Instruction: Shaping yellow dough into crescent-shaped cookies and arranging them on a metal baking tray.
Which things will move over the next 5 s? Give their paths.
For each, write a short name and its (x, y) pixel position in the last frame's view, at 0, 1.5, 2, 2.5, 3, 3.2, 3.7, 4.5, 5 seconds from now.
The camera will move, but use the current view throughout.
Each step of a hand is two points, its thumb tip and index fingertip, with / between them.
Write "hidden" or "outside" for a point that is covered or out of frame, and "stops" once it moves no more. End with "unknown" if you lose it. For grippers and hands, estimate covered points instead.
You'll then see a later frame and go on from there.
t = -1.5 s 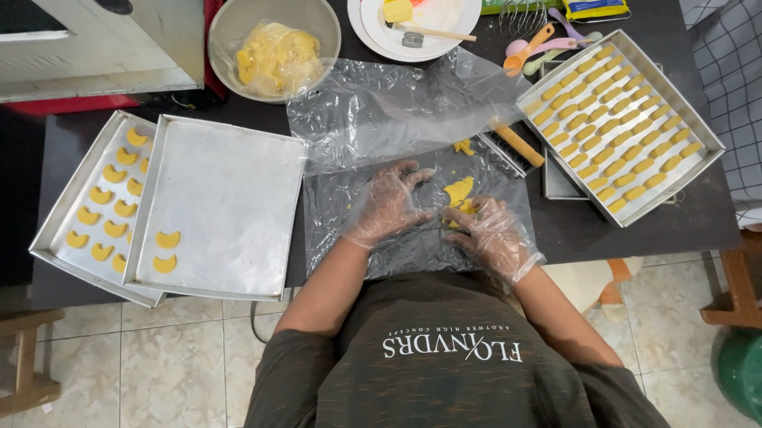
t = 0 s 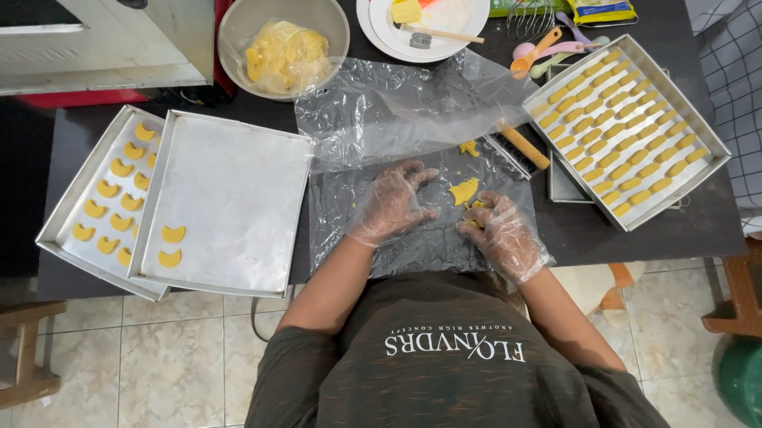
ragged yellow dough scrap: (474, 216) (478, 208) (501, 192) (496, 190) hidden hidden hidden hidden hidden
right hand: (463, 230)/(468, 214) (474, 225)/(475, 211) (488, 215)/(494, 199) (496, 194)/(503, 187) (464, 202)/(446, 177) (476, 193)/(457, 177) (468, 199)/(450, 183) (474, 187)/(457, 175) (467, 173)/(458, 166)

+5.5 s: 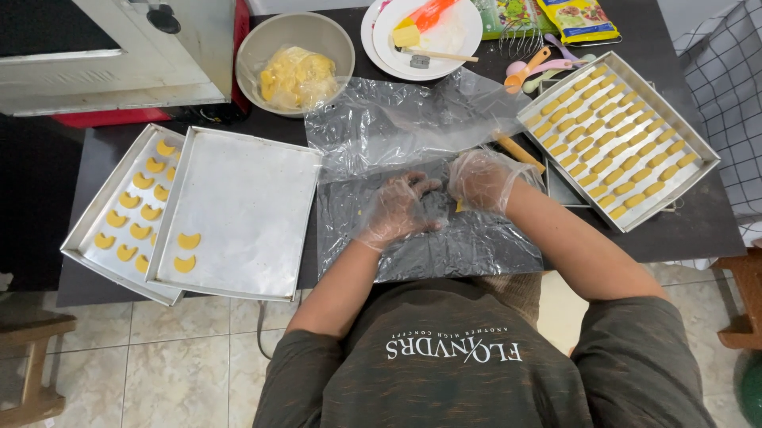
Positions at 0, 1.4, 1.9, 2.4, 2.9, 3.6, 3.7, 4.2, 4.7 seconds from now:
crescent-shaped dough cookie: hidden (325, 245) (256, 261) (210, 234) (190, 224) (187, 222) (189, 221) stops
left hand: (438, 229)/(435, 186) (328, 242)/(319, 232) (254, 263)/(250, 254) (162, 287)/(149, 275) (132, 337)/(122, 330) (154, 332)/(143, 325) (154, 332)/(144, 325) (152, 330)/(141, 324) (159, 319)/(145, 314)
right hand: (471, 180)/(469, 178) (331, 248)/(341, 242) (259, 259)/(275, 253) (217, 228)/(224, 225) (194, 218)/(204, 214) (191, 217)/(209, 207) (185, 207)/(213, 193) (183, 201)/(218, 184) (176, 212)/(181, 200)

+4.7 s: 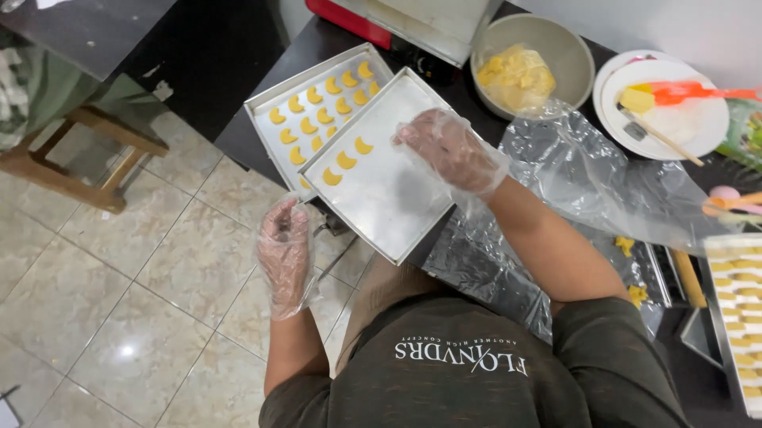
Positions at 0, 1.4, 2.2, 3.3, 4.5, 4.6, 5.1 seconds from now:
ragged yellow dough scrap: (637, 295) (628, 296) (592, 267) (609, 273) (607, 262) hidden hidden
left hand: (305, 211)/(295, 199) (565, 279)/(577, 241) (549, 249)/(544, 198) (550, 251)/(517, 217) (552, 256)/(514, 222) stops
right hand: (393, 138)/(400, 131) (608, 299)/(621, 272) (572, 269)/(581, 271) (602, 273)/(601, 261) (601, 266)/(598, 259) (604, 266)/(605, 259) (604, 261)/(602, 254)

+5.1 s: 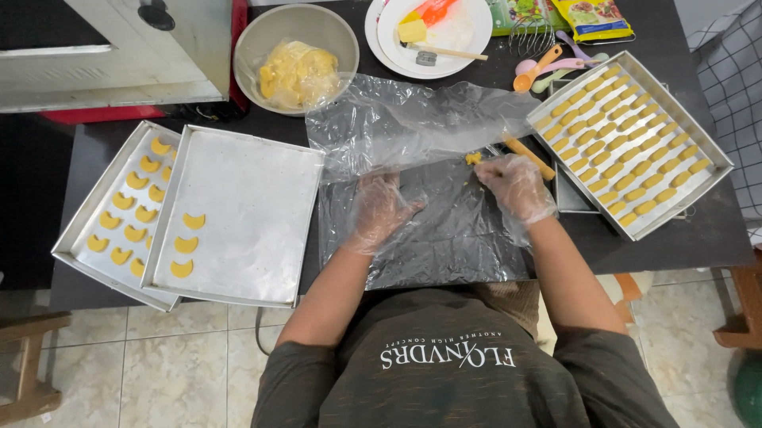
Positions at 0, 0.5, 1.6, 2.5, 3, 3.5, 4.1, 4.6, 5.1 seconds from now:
clear plastic bag of dough: (299, 74) (299, 74) (299, 74) (299, 74) (299, 74) (287, 72) (316, 62) (306, 34) (294, 32)
left hand: (431, 206)/(389, 192) (428, 204)/(385, 189) (413, 175)/(393, 151) (410, 176)/(399, 158) (399, 204)/(391, 192) (280, 128)/(275, 116) (287, 60)/(293, 59) outside/(263, 7) (266, 18)/(263, 24)
right hand: (475, 181)/(471, 175) (469, 165)/(468, 162) (443, 204)/(449, 201) (469, 195)/(455, 194) (404, 138)/(406, 126) (306, 90)/(326, 89) outside (294, 51)/(298, 46) (269, 50)/(274, 36)

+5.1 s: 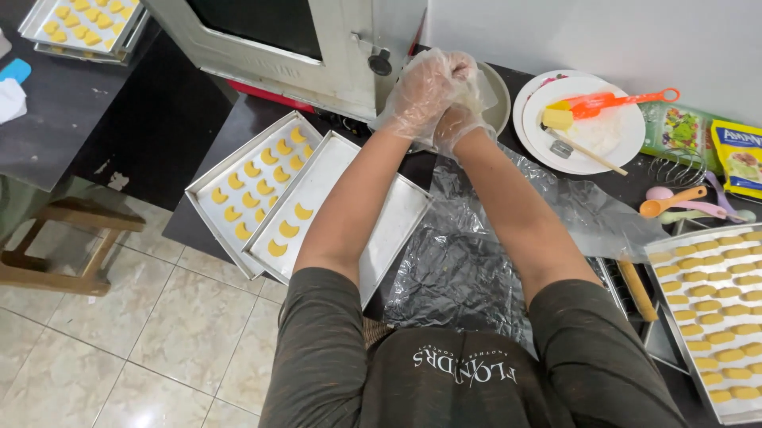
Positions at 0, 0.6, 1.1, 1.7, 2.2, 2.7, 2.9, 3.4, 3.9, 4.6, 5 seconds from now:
large lump of yellow dough: hidden hidden hidden hidden (440, 112) (441, 114) (445, 114) (449, 111) (474, 113) (600, 313) (550, 314)
clear plastic bag of dough: (462, 93) (459, 95) (462, 94) (453, 92) (456, 99) (458, 98) (459, 98) (453, 101) (451, 122) stops
left hand: (450, 79)/(447, 84) (449, 78)/(451, 84) (450, 73)/(445, 80) (444, 64)/(449, 68) (433, 111)/(427, 104) (432, 100)/(427, 108) (430, 102)/(426, 110) (436, 109)/(430, 109) (424, 111)/(439, 85) (508, 252)/(512, 217) (499, 334)/(510, 297)
right hand: (428, 94)/(439, 86) (440, 103)/(457, 97) (419, 115)/(436, 117) (442, 132)/(438, 114) (438, 114)/(452, 99) (435, 122)/(449, 117) (440, 122)/(454, 117) (447, 117)/(445, 98) (484, 108)/(472, 91) (612, 333)/(624, 293) (546, 322)/(557, 295)

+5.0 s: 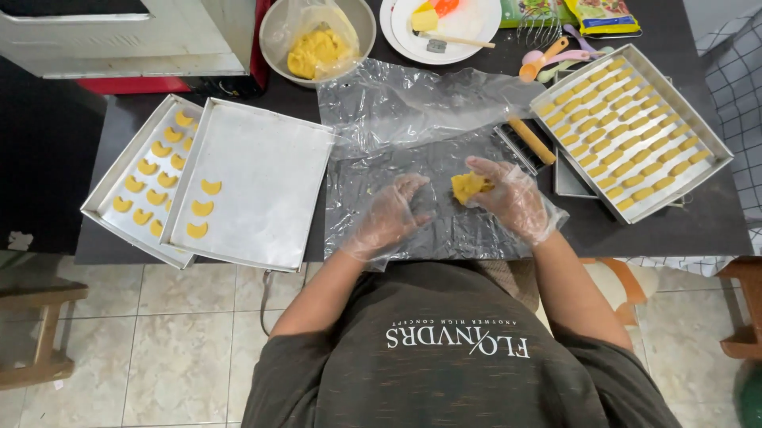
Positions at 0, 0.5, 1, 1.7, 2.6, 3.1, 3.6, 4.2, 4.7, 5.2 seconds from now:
large lump of yellow dough: (470, 187) (467, 192) (456, 180) (452, 196) (455, 179) (437, 202) (450, 195) stops
left hand: (432, 223)/(430, 185) (442, 219)/(421, 172) (430, 204)/(415, 165) (416, 195)/(409, 165) (409, 191)/(406, 163) (411, 190)/(409, 165) (440, 205)/(428, 164) (441, 199)/(428, 167) (437, 201)/(428, 174) (443, 204)/(435, 166)
right hand: (470, 197)/(468, 166) (464, 182)/(474, 146) (450, 186)/(457, 189) (454, 179)/(469, 143) (448, 194)/(435, 181) (425, 224)/(416, 180) (509, 19)/(515, 8) outside outside outside

